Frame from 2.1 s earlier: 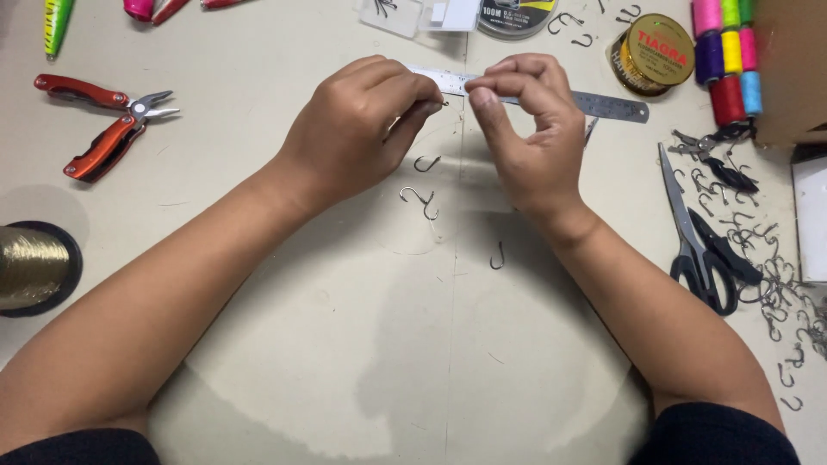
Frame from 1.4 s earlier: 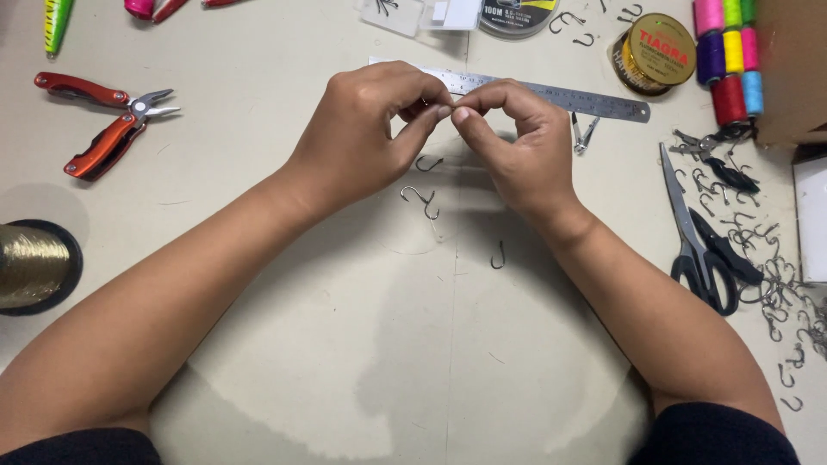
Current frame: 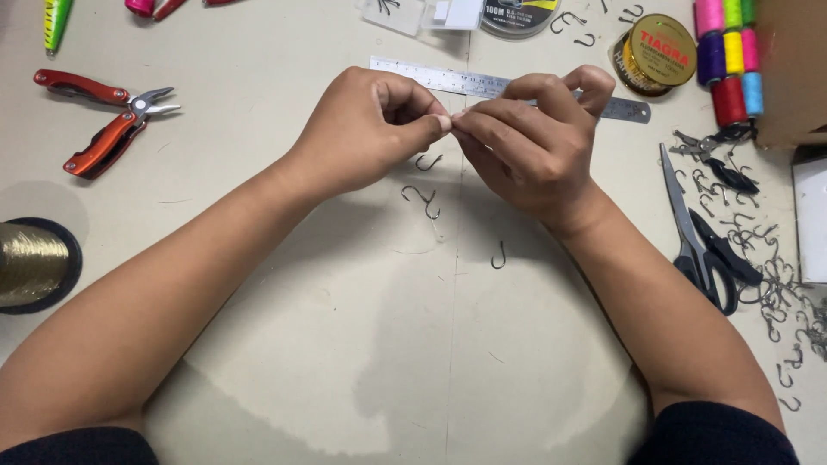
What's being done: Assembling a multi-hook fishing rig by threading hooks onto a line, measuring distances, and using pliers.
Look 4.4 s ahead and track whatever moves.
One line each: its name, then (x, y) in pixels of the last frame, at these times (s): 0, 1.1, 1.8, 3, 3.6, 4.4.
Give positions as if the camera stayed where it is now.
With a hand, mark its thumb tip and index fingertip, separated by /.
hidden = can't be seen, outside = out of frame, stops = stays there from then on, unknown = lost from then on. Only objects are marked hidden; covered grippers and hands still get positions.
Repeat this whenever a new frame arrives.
left hand: (445, 122)/(441, 137) (437, 130)/(456, 88) (446, 134)/(458, 98) (447, 136)/(458, 103) stops

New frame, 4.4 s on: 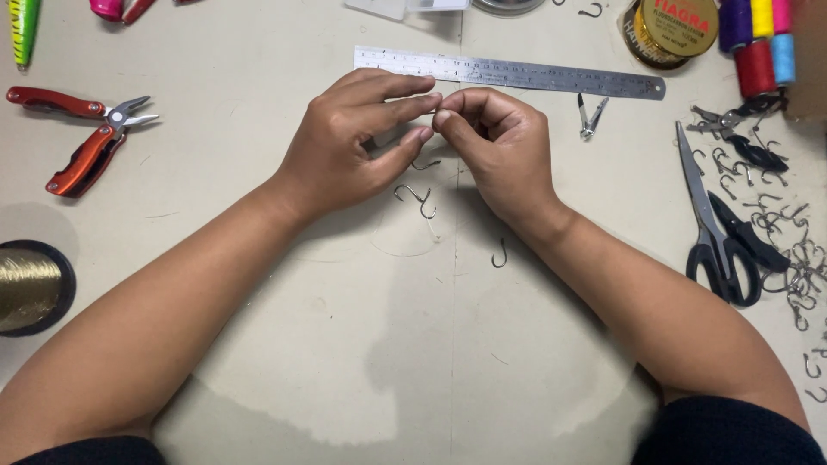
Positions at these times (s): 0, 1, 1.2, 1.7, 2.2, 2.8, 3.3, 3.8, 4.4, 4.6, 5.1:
dark fishing hook: (433, 112) (431, 100) (437, 77) (416, 66) (411, 67) (413, 70) (421, 58) (431, 105) (430, 114) stops
clear fishing line with tied hooks: (434, 231) (433, 234) (429, 239) (426, 247) (419, 249) (420, 247) (417, 248) (403, 250) (409, 244) stops
left hand: (428, 128)/(438, 103) (412, 105)/(408, 68) (419, 104)/(439, 84) (439, 106)/(454, 109) (435, 110)/(424, 135) (436, 128)/(416, 151) (437, 115)/(440, 123) (415, 107)/(422, 97) (416, 117)/(412, 118) stops
right hand: (440, 113)/(438, 118) (451, 102)/(449, 105) (459, 86)/(458, 85) (443, 81)/(438, 79) (440, 85)/(436, 76) (438, 91)/(434, 84) (446, 80)/(447, 69) (442, 105)/(443, 99) (442, 115)/(443, 113) stops

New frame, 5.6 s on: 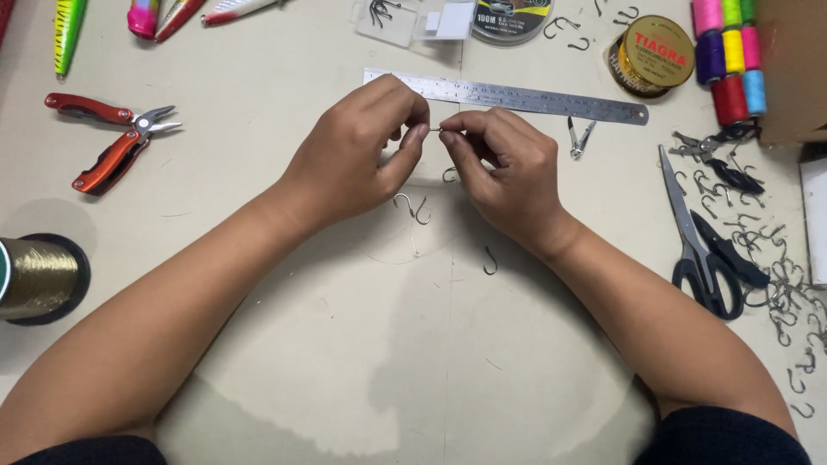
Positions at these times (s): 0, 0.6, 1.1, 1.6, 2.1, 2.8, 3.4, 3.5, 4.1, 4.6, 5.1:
orange-handled multitool pliers: (131, 130) (131, 130) (131, 130) (127, 133) (279, 140) (363, 164) (366, 167) (366, 168) (367, 170) (366, 171) (361, 166)
dark fishing hook: (433, 129) (437, 132) (420, 135) (420, 144) (423, 142) (422, 143) (419, 151) stops
left hand: (418, 129)/(418, 131) (419, 128)/(422, 132) (376, 116)/(372, 113) (116, 165)/(110, 121) (287, 156)/(282, 127) (364, 175)/(361, 141) (364, 175)/(363, 149) (364, 175)/(363, 149) (365, 178)/(363, 156) (364, 177)/(361, 159) (359, 172)/(359, 160)
right hand: (446, 129)/(446, 131) (453, 134)/(451, 128) (443, 136)/(442, 134) (441, 144)/(440, 145) (445, 144)/(442, 146) (444, 144)/(441, 143) (439, 146)/(436, 151) stops

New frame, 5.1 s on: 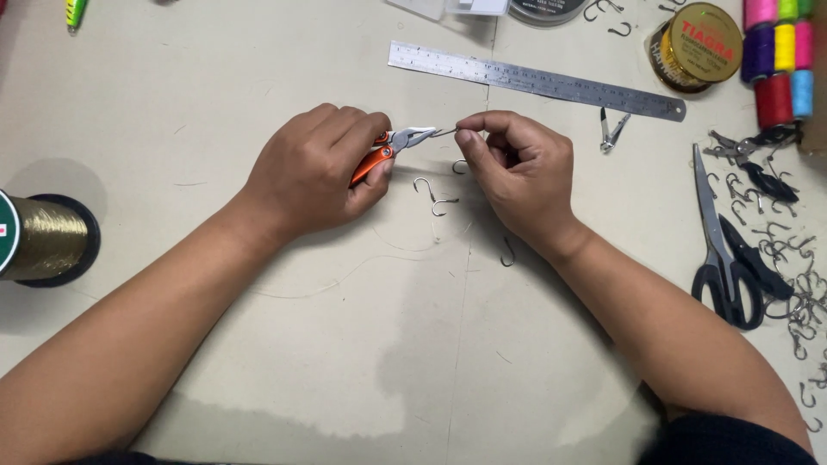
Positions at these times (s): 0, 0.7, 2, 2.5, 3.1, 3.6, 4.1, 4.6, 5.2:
orange-handled multitool pliers: (384, 146) (377, 144) (386, 161) (386, 161) (387, 162) (387, 165) (384, 161) (375, 152) (378, 177)
dark fishing hook: (442, 133) (452, 132) (439, 143) (440, 143) (440, 144) (438, 144) (436, 142) (459, 132) (448, 155)
clear fishing line with tied hooks: (435, 235) (440, 236) (432, 236) (432, 235) (432, 236) (432, 237) (437, 236) (443, 234) (411, 238)
left hand: (382, 152)/(382, 139) (387, 152)/(387, 120) (405, 167)/(408, 144) (402, 166)/(404, 146) (404, 166)/(401, 152) (400, 167)/(394, 154) (395, 162)/(384, 157) (389, 153)/(382, 143) (403, 187)/(407, 159)
right hand: (465, 132)/(464, 130) (468, 132)/(461, 132) (456, 138)/(452, 141) (456, 137)/(454, 140) (456, 137)/(453, 142) (454, 139)/(450, 138) (456, 140)/(457, 138) (475, 128)/(470, 131) (467, 138)/(462, 140)

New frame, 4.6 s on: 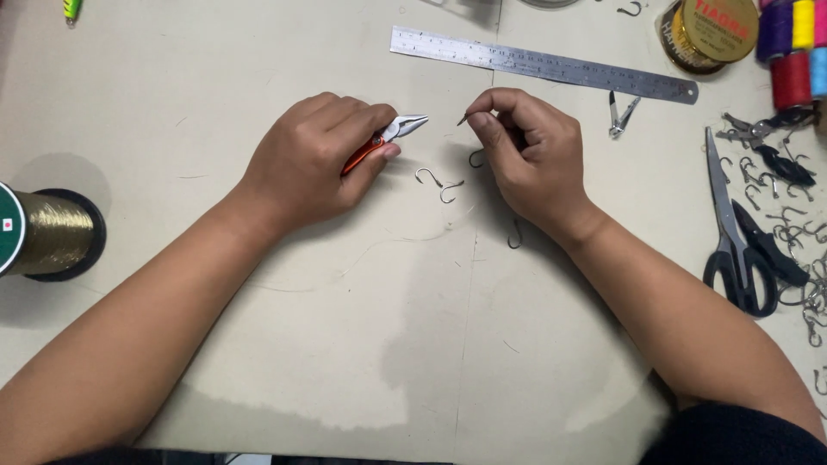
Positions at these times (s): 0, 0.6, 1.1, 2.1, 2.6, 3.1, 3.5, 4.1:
orange-handled multitool pliers: (377, 139) (390, 161) (389, 166) (390, 165) (388, 163) (388, 166) (387, 167) (284, 105)
dark fishing hook: (463, 119) (452, 142) (445, 152) (445, 153) (442, 146) (440, 150) (440, 150) (463, 146)
clear fishing line with tied hooks: (448, 223) (415, 228) (410, 228) (410, 230) (412, 229) (445, 222) stops
left hand: (392, 142)/(385, 131) (406, 176)/(411, 147) (405, 180)/(408, 158) (407, 178)/(409, 160) (400, 173)/(402, 155) (399, 171)/(391, 163) (398, 170)/(386, 164) (291, 114)/(284, 88)
right hand: (480, 114)/(474, 117) (472, 125)/(467, 127) (462, 135)/(458, 138) (460, 135)/(456, 139) (457, 130)/(454, 133) (470, 123)/(466, 125) (481, 115)/(471, 122) (480, 121)/(478, 134)

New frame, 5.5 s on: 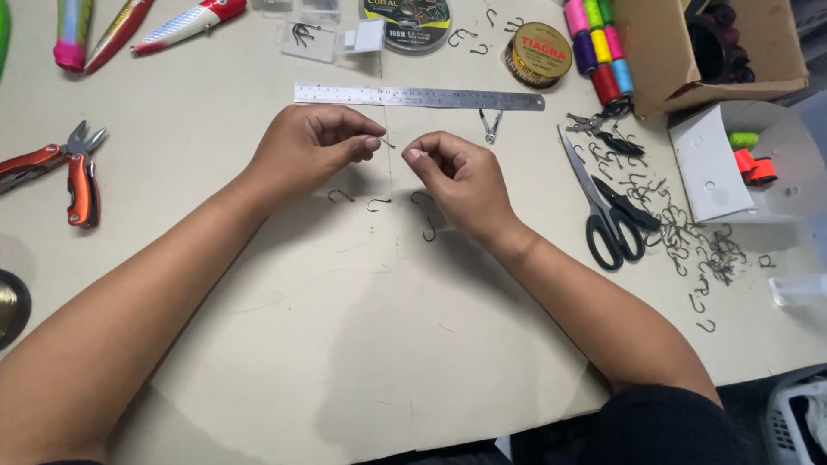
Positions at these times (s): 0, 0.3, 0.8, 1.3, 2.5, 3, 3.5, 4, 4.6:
silver nail clipper: (491, 128) (490, 127) (483, 114) (419, 115) (417, 127) (418, 129) stops
dark fishing hook: (386, 142) (382, 128) (381, 125) (369, 110) (377, 122) stops
clear fishing line with tied hooks: (388, 225) (391, 218) (384, 209) (384, 207) stops
left hand: (373, 144)/(379, 131) (365, 126)/(376, 114) (369, 118)/(378, 110) (364, 109)/(376, 111) (366, 114)/(373, 114) (367, 114)/(371, 118) stops
right hand: (414, 152)/(405, 157) (480, 97)/(485, 93) (469, 120)/(471, 97) (407, 112)/(410, 75) (405, 127)/(409, 85) (401, 128)/(402, 91) (402, 132)/(403, 94) (400, 131)/(403, 98) (398, 134)/(401, 111)

